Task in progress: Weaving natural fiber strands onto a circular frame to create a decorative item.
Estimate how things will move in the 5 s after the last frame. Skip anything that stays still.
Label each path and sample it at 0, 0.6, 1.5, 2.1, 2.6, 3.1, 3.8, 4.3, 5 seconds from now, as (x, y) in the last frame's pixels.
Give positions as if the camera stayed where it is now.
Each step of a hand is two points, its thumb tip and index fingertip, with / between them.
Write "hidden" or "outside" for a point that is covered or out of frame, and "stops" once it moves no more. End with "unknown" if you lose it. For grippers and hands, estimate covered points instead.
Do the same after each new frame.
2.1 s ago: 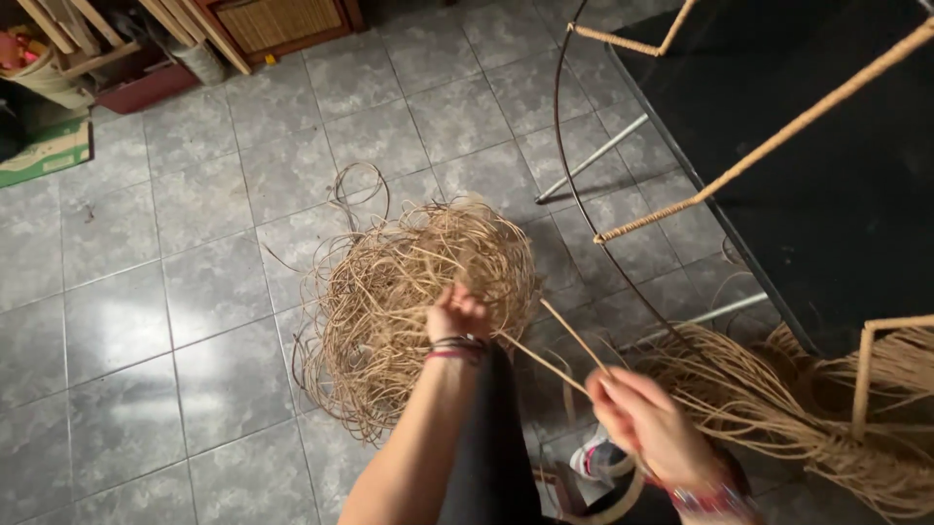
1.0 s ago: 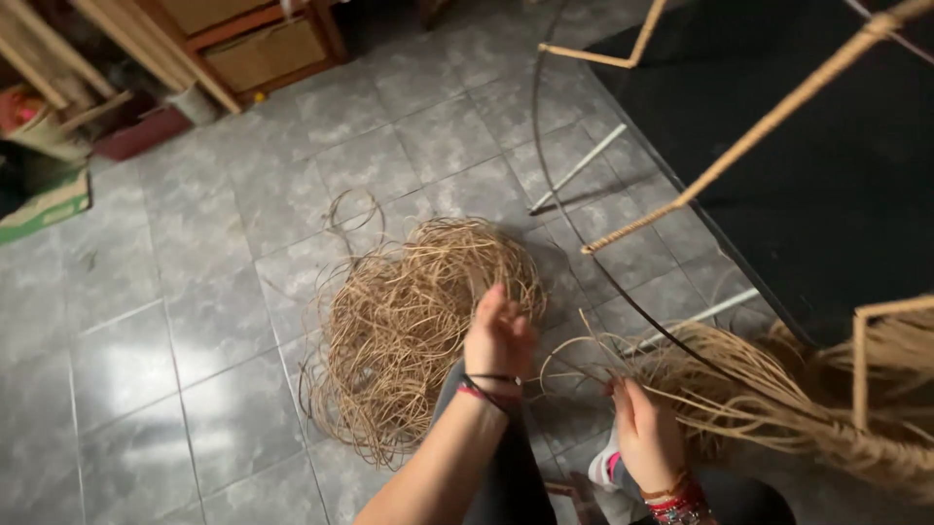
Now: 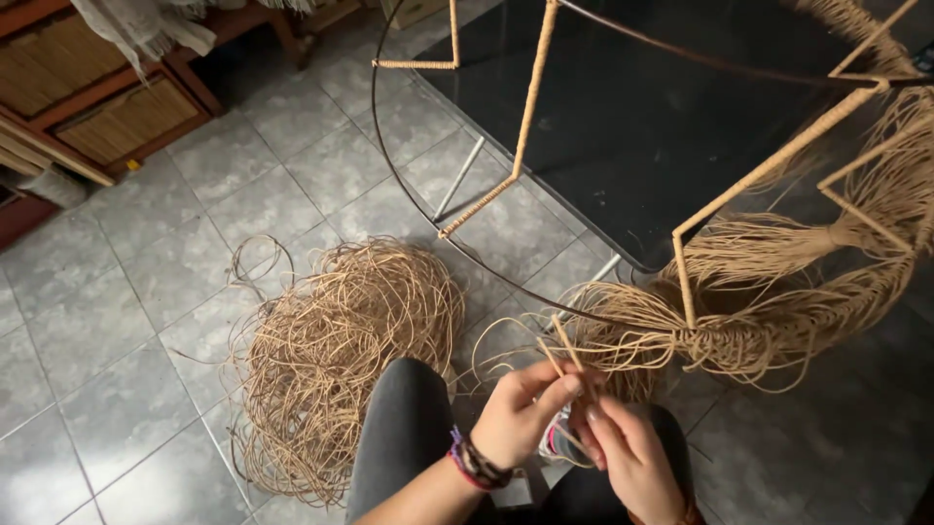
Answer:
long tan fiber strands: (575, 372) (571, 401) (625, 443) (610, 450) (589, 401) (580, 404) (589, 409) (597, 399) (597, 386)
left hand: (574, 381)/(594, 381) (581, 395)/(608, 393) (619, 487)/(637, 405) (553, 474)/(549, 386) (468, 384)/(454, 382) (481, 407)/(490, 415) (581, 433)/(587, 407) (572, 385)/(582, 373) (576, 373)/(566, 371)
right hand: (591, 409)/(593, 446) (594, 454)/(581, 436) (615, 462)/(609, 462) (628, 461)/(646, 468) (650, 433)/(653, 439) (620, 427)/(630, 435) (624, 437)/(620, 430) (635, 405)/(622, 402) (630, 414)/(634, 420)

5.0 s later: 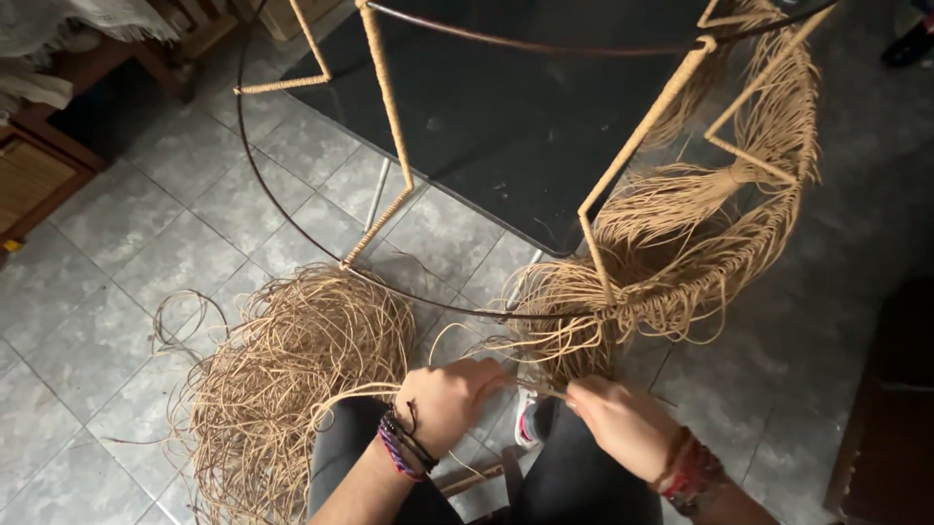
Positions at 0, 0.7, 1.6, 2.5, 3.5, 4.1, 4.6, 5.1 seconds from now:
long tan fiber strands: (533, 385) (488, 349) (537, 351) (536, 358) (527, 364) (536, 358) (529, 362) (531, 354)
left hand: (505, 381)/(496, 380) (501, 384)/(519, 364) (524, 390)/(525, 391) (531, 395)/(531, 362) (512, 409)/(514, 412) (532, 417)/(534, 417) (516, 474)/(525, 476) (546, 405)/(554, 400)
right hand: (573, 403)/(577, 407) (563, 350)/(544, 342) (542, 374)/(527, 361) (545, 367)/(539, 375) (540, 363)/(537, 360) (544, 366)/(537, 363) stops

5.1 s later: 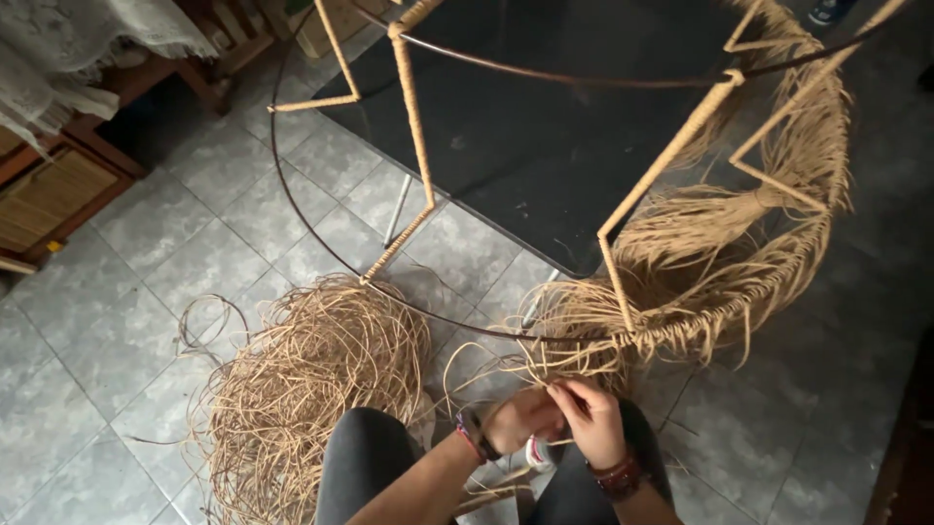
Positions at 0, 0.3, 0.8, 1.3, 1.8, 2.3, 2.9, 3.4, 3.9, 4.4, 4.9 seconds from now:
long tan fiber strands: (546, 373) (547, 375) (539, 377) (545, 376) (541, 364) (540, 353) (538, 353) (542, 370) (540, 349) (540, 344) (605, 341)
left hand: (560, 426)/(568, 422) (559, 423)/(555, 427) (530, 427)/(547, 362) (507, 410)/(519, 366) (546, 385)/(543, 369) (518, 293)/(517, 305) (506, 274)/(509, 288) (511, 424)/(513, 422) (538, 370)/(539, 337) (538, 346)/(549, 351) (604, 347)/(600, 317)
right hand: (555, 392)/(550, 386) (553, 391)/(551, 384) (551, 397)/(548, 393) (556, 393)/(545, 407) (554, 385)/(547, 386) (553, 386)/(548, 381) (557, 408)/(549, 405) (545, 412)/(531, 387) (538, 388)/(537, 398) (550, 402)/(553, 380) (609, 414)/(601, 408)

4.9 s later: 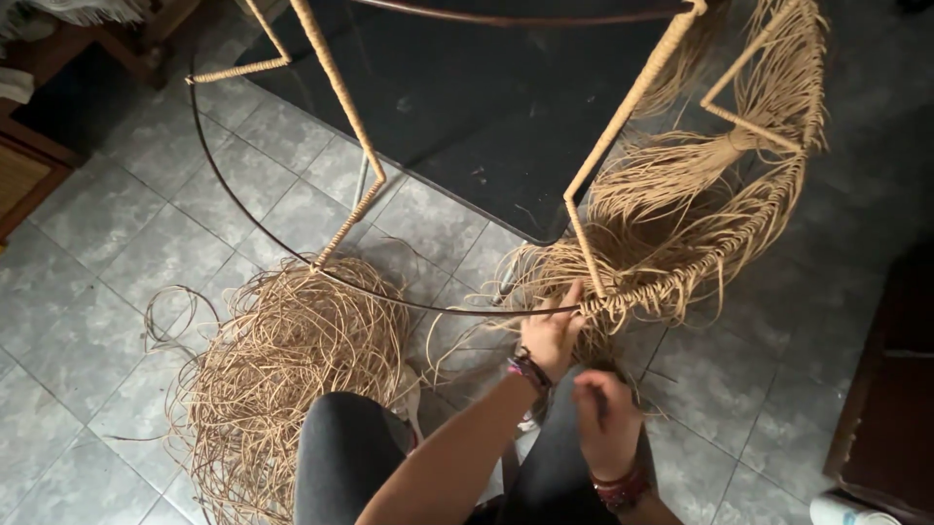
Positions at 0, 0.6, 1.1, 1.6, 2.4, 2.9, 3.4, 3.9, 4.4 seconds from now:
long tan fiber strands: hidden hidden hidden (320, 367) (375, 381) (371, 420) (392, 431) (434, 445) (428, 439)
left hand: (580, 316)/(575, 285) (351, 393)/(350, 379) (295, 362)/(288, 360) (326, 395)/(327, 399) (265, 409)/(280, 408) (440, 456)/(441, 464) (291, 396)/(301, 388) (341, 408)/(384, 396) (380, 385)/(398, 402)
right hand: (587, 387)/(579, 381) (368, 418)/(344, 390) (324, 375)/(308, 357) (298, 343)/(298, 344) (416, 388)/(410, 408) (386, 409)/(390, 428) (470, 412)/(477, 432) (492, 395)/(513, 405) (482, 436)/(494, 447)

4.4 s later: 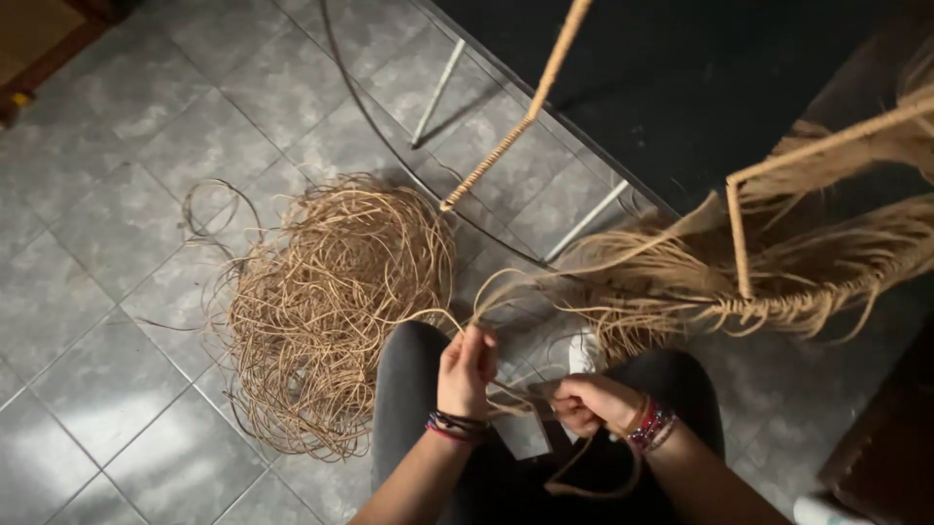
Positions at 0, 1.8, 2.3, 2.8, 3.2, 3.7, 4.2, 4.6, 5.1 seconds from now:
long tan fiber strands: (511, 391) (595, 384) (640, 380) (661, 380) (654, 386) (718, 406) (698, 389) (743, 422) (712, 434)
left hand: (477, 331)/(493, 351) (389, 294)/(399, 300) (627, 385)/(648, 397) (663, 453)/(662, 457) (642, 347)/(659, 372) (663, 467)/(658, 455) (735, 409)/(736, 435) (779, 402)/(799, 420) (744, 390)/(737, 433)
right hand: (557, 396)/(568, 409) (614, 426)/(615, 433) (658, 419)/(648, 444) (687, 397)/(652, 393) (685, 433)/(670, 448) (713, 400)/(696, 414) (649, 447)/(638, 430) (714, 473)/(663, 473) (707, 496)/(672, 493)

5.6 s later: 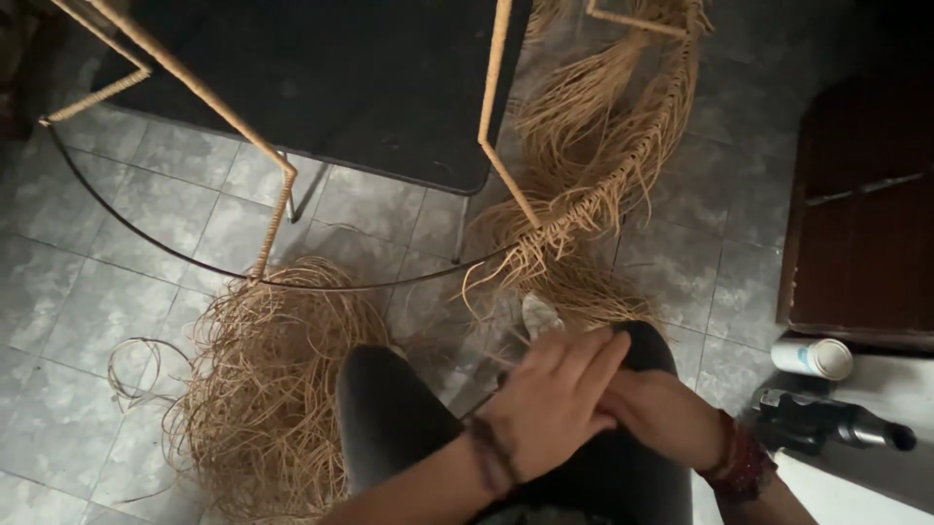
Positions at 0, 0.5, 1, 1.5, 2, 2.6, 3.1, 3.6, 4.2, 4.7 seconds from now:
long tan fiber strands: (569, 379) (577, 332) (566, 337) (566, 337) (551, 348) (522, 341) (500, 328) (500, 314) (449, 263) (490, 296)
left hand: (613, 419)/(620, 344) (491, 352)/(490, 334) (444, 357)/(450, 350) (476, 360)/(465, 375) (495, 362)/(490, 363) (484, 345)/(483, 352) (455, 339)/(455, 336) (457, 317)/(456, 314) (476, 315)/(459, 273) (486, 327)/(486, 333)
right hand: (604, 401)/(589, 390) (668, 363)/(674, 362) (670, 357)/(682, 360) (647, 357)/(648, 354) (601, 362)/(616, 364) (569, 350)/(577, 358) (564, 340)/(562, 342) (551, 325)/(561, 323) (465, 253)/(461, 241) (501, 316)/(485, 312)

